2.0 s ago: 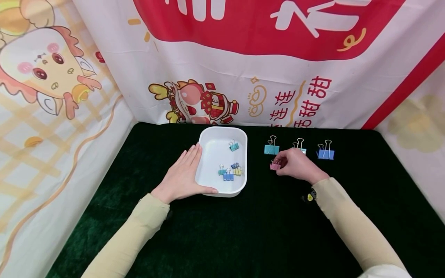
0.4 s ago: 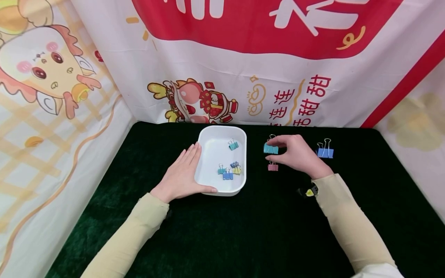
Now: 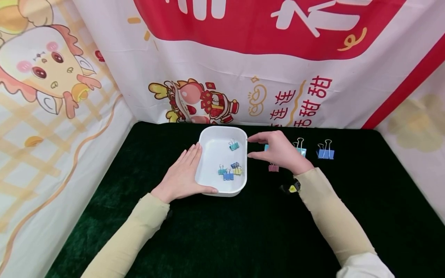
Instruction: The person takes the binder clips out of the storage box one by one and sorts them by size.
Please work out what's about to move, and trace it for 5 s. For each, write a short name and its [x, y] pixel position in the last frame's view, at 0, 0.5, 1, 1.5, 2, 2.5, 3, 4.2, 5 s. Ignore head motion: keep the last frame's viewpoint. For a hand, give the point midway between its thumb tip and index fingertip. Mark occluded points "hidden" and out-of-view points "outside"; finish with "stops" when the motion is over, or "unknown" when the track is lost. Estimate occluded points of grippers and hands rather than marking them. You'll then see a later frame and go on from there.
medium blue binder clip: [228, 177] [228, 177] [228, 177] [227, 177] [226, 177] [226, 176] [226, 173] [258, 157] [289, 156]
right hand: [244, 149] [225, 161] [222, 175] [223, 179] [222, 179] [221, 178] [219, 175] [252, 159] [285, 155]

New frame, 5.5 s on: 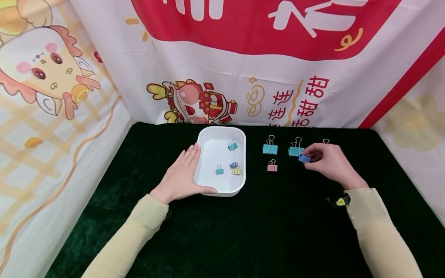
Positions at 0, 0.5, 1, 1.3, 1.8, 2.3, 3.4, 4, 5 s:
medium blue binder clip: [305, 158] [303, 166] [299, 169] stops
medium teal binder clip: [232, 146] [232, 146] [232, 146] [232, 146] [232, 146] [232, 146] [232, 146] [232, 146] [226, 159]
right hand: [299, 159] [298, 166] [295, 170] [295, 169] [297, 157] [287, 152] [237, 149] [222, 140] [214, 149]

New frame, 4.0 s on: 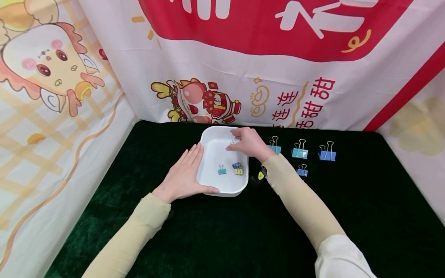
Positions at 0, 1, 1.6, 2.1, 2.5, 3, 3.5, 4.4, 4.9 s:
medium teal binder clip: [235, 144] [230, 160] [228, 157] [223, 163] [217, 164] [218, 166] [215, 168] [208, 167] [209, 167]
small teal binder clip: [222, 171] [222, 171] [222, 171] [222, 171] [222, 171] [223, 175] [216, 177] [209, 175] [209, 174]
right hand: [225, 140] [217, 149] [221, 152] [215, 156] [214, 159] [218, 163] [213, 168] [207, 167] [209, 169]

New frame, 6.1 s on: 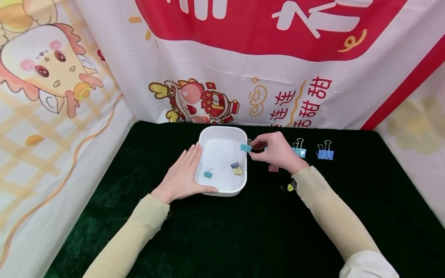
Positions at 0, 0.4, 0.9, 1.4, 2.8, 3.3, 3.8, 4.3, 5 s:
medium teal binder clip: [246, 148] [274, 145] [303, 153] [324, 163] [332, 173] stops
right hand: [246, 151] [275, 149] [303, 155] [324, 167] [334, 163] [315, 149] [281, 148] [255, 151] [221, 164]

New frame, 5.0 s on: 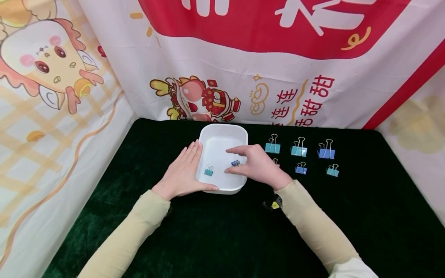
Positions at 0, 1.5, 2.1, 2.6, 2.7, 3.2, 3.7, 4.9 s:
small teal binder clip: [209, 172] [207, 173] [205, 174] [204, 174] [203, 175] [205, 178] [213, 164] [247, 154]
right hand: [222, 162] [205, 173] [204, 173] [203, 172] [202, 174] [203, 180] [211, 166] [247, 158]

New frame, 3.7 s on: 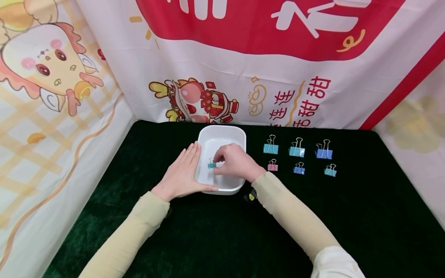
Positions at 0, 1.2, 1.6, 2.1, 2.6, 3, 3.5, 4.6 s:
small teal binder clip: [211, 164] [246, 155] [263, 157] [274, 171] [277, 181] [276, 186] stops
right hand: [210, 167] [245, 158] [262, 160] [273, 173] [276, 184] [275, 188] [275, 183] [235, 166]

